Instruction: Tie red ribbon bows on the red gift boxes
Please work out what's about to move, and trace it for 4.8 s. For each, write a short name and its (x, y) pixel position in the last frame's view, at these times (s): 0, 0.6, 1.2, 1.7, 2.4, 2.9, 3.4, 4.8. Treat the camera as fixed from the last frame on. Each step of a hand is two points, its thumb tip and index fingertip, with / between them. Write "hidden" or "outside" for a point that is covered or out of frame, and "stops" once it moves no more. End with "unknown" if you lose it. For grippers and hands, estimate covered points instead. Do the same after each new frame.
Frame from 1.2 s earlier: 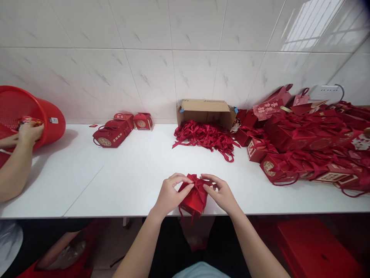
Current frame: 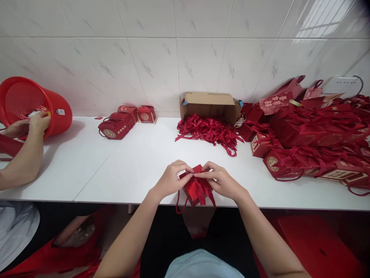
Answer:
red gift box with cord handle: (195, 186) (196, 180) (195, 180) (193, 182) (196, 182) (196, 182) (196, 182) outside
red satin ribbon bow: (197, 180) (196, 177) (196, 175) (197, 175) (199, 176) (200, 176) (200, 176) outside
left hand: (192, 174)/(194, 175) (191, 172)/(190, 175) (193, 167)/(186, 173) (195, 169)/(185, 173) (196, 171)/(195, 175) (198, 174)/(197, 175) (197, 174)/(196, 175) (177, 177)/(171, 171)
right hand: (208, 177)/(193, 177) (207, 176)/(191, 175) (205, 174)/(194, 173) (201, 169)/(199, 169) (205, 167)/(206, 170) (208, 167)/(209, 169) (208, 169)/(209, 171) outside

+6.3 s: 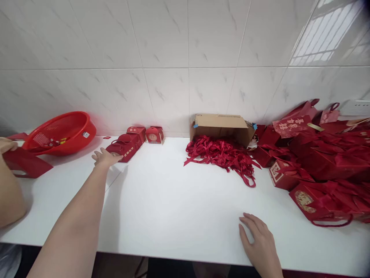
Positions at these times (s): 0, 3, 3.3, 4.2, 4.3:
red gift box with cord handle: (121, 149) (165, 168) (179, 180) (210, 211) (210, 211)
red satin ribbon: hidden hidden hidden (249, 193) (253, 217)
left hand: (124, 155)/(102, 149) (154, 160)/(149, 153) (173, 191)/(168, 169) (199, 232)/(186, 212) (207, 250)/(204, 233)
right hand: (241, 227)/(240, 220) (239, 227)/(239, 219) (242, 227)/(240, 220) (252, 200)/(248, 200) (253, 227)/(247, 230)

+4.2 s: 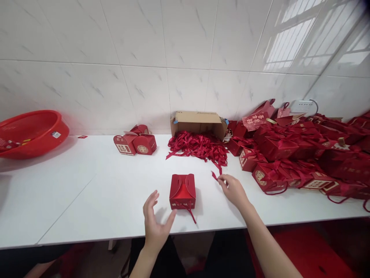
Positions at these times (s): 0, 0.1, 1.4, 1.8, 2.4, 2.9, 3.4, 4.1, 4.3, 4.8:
red satin ribbon: (219, 177) (217, 193) (198, 248) (185, 239) (174, 240) (189, 224) (254, 188) (213, 201) (213, 200) (211, 198)
left hand: (174, 210)/(163, 195) (179, 221)/(176, 207) (187, 241)/(177, 255) (143, 222)/(131, 244) (98, 229)/(83, 253) (111, 232)/(99, 256) (154, 211)/(151, 219) (184, 186)/(189, 180) stops
right hand: (220, 181)/(217, 182) (217, 200)/(213, 203) (207, 244)/(212, 263) (226, 241)/(233, 252) (241, 250)/(243, 251) (269, 199)/(268, 206) (314, 157)/(302, 161) (198, 179)/(202, 189) (196, 179)/(199, 188) (198, 179)/(202, 186)

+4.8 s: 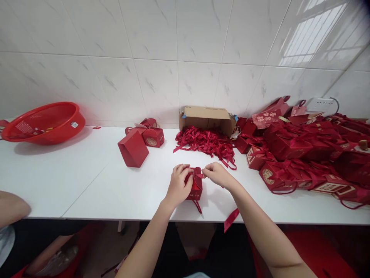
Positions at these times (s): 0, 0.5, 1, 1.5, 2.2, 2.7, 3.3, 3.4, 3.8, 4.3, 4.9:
red gift box with cord handle: (194, 185) (193, 185) (189, 184) (188, 184) (191, 186) (191, 186) (190, 187) (190, 187) (190, 188) (190, 193) (190, 193)
red satin ribbon: (217, 190) (216, 189) (211, 180) (203, 182) (193, 183) (178, 176) (188, 178) (188, 179) (189, 181) (190, 184) (190, 184)
left hand: (191, 176)/(196, 173) (189, 172)/(192, 175) (179, 173)/(179, 170) (173, 178)/(171, 180) (173, 176)/(172, 179) (140, 186)/(135, 188) (176, 175)/(174, 186) (176, 178)/(172, 189) (171, 179)/(167, 187) (176, 179)/(167, 187) (177, 179)/(164, 186)
right hand: (205, 172)/(208, 178) (199, 169)/(200, 173) (199, 155)/(199, 160) (194, 167)/(195, 171) (181, 174)/(181, 179) (207, 167)/(204, 166) (205, 188)/(206, 177) (208, 188)/(207, 181) (211, 179)/(211, 183) (211, 177)/(211, 181) (211, 179)/(217, 182)

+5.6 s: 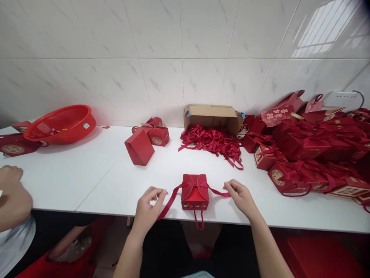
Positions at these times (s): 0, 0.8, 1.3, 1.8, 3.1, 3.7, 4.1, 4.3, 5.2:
red satin ribbon: (195, 185) (196, 184) (195, 181) (195, 181) (194, 170) (196, 177) (197, 185) stops
left hand: (169, 193)/(170, 196) (156, 184)/(159, 179) (141, 164)/(145, 161) (176, 147)/(172, 143) (193, 162)/(188, 158) (154, 172)/(151, 170) (158, 187)/(158, 186) (181, 184)/(179, 180) (186, 186)/(180, 182)
right hand: (223, 185)/(222, 192) (229, 185)/(225, 185) (240, 165)/(240, 161) (221, 142)/(219, 151) (206, 165)/(192, 169) (244, 176)/(239, 174) (241, 187)/(239, 182) (218, 181)/(214, 180) (218, 182)/(222, 191)

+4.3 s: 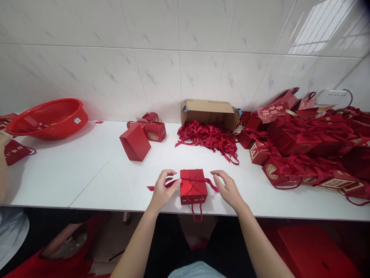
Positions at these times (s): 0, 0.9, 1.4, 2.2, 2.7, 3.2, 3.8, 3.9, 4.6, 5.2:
red satin ribbon: (193, 180) (194, 180) (196, 174) (193, 180) (191, 175) (191, 166) (193, 174) stops
left hand: (178, 179)/(176, 175) (183, 181)/(177, 177) (192, 173)/(189, 167) (186, 177)/(177, 185) (187, 174)/(181, 183) (181, 156)/(190, 152) (190, 180)/(188, 178) stops
right hand: (215, 176)/(211, 175) (215, 176)/(218, 185) (212, 176)/(209, 178) (200, 176)/(196, 180) (195, 176)/(190, 176) (193, 177)/(191, 182) (195, 177)/(195, 174) (195, 178)/(193, 176) (196, 179)/(194, 182) (197, 178)/(194, 186)

